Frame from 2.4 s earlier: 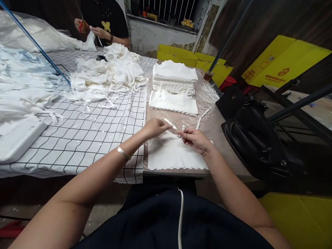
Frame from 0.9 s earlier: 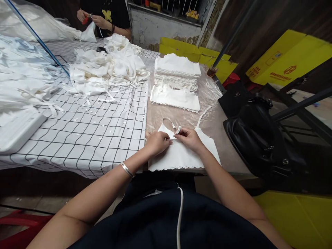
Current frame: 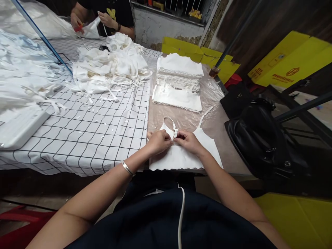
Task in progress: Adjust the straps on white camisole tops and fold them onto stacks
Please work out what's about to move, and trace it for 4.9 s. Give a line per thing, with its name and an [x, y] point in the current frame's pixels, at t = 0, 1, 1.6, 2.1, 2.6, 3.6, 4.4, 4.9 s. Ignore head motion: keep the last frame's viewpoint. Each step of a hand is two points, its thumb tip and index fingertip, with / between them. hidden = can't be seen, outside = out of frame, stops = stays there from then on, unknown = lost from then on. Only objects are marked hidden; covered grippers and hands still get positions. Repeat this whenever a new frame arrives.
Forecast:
white camisole top: [183, 153] [177, 151] [180, 145] [178, 147] [185, 148] [183, 152] stops
left hand: [173, 141]/[169, 145] [175, 179]/[179, 159] [205, 176]/[208, 155] [207, 182]/[212, 163] [208, 129]/[223, 142] [193, 142]/[188, 140] [196, 146]/[193, 145] [195, 144]/[194, 146]
right hand: [173, 139]/[177, 141] [156, 114]/[161, 111] [210, 115]/[208, 122] [207, 101]/[207, 102] [218, 146]/[218, 143] [208, 135]/[212, 135] [201, 140]/[202, 137] [199, 143]/[199, 142]

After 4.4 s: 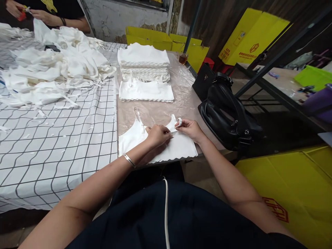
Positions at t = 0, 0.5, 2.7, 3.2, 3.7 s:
left hand: [172, 135]/[170, 136] [171, 134]/[171, 136] [179, 169]/[181, 147] [180, 169]/[181, 147] [149, 160]/[151, 153]

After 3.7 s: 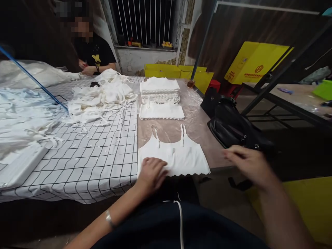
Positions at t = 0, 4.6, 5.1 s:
left hand: [165, 171]/[166, 164] [97, 109]/[92, 109] [95, 106]/[93, 108]

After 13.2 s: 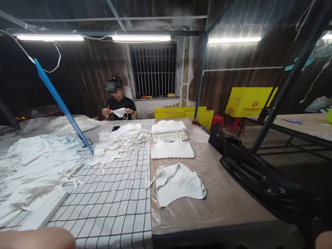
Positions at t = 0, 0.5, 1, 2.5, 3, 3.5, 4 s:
white camisole top: [178, 184] [178, 184] [178, 184] [180, 191] [182, 193] [183, 180] [182, 192]

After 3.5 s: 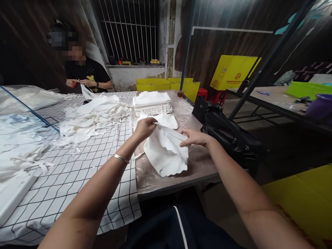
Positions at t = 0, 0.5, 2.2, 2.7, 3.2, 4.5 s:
white camisole top: [166, 149] [166, 159] [153, 113] [134, 104] [163, 145] [173, 165]
left hand: [156, 126]/[158, 125] [149, 171]/[148, 171] [113, 110]/[107, 112] [90, 65]/[88, 68] [189, 155]/[188, 152] [141, 140]/[139, 139]
right hand: [180, 147]/[179, 138] [187, 165]/[191, 165] [184, 102]/[190, 102] [162, 102]/[170, 103] [151, 212]/[142, 196] [161, 174]/[159, 171]

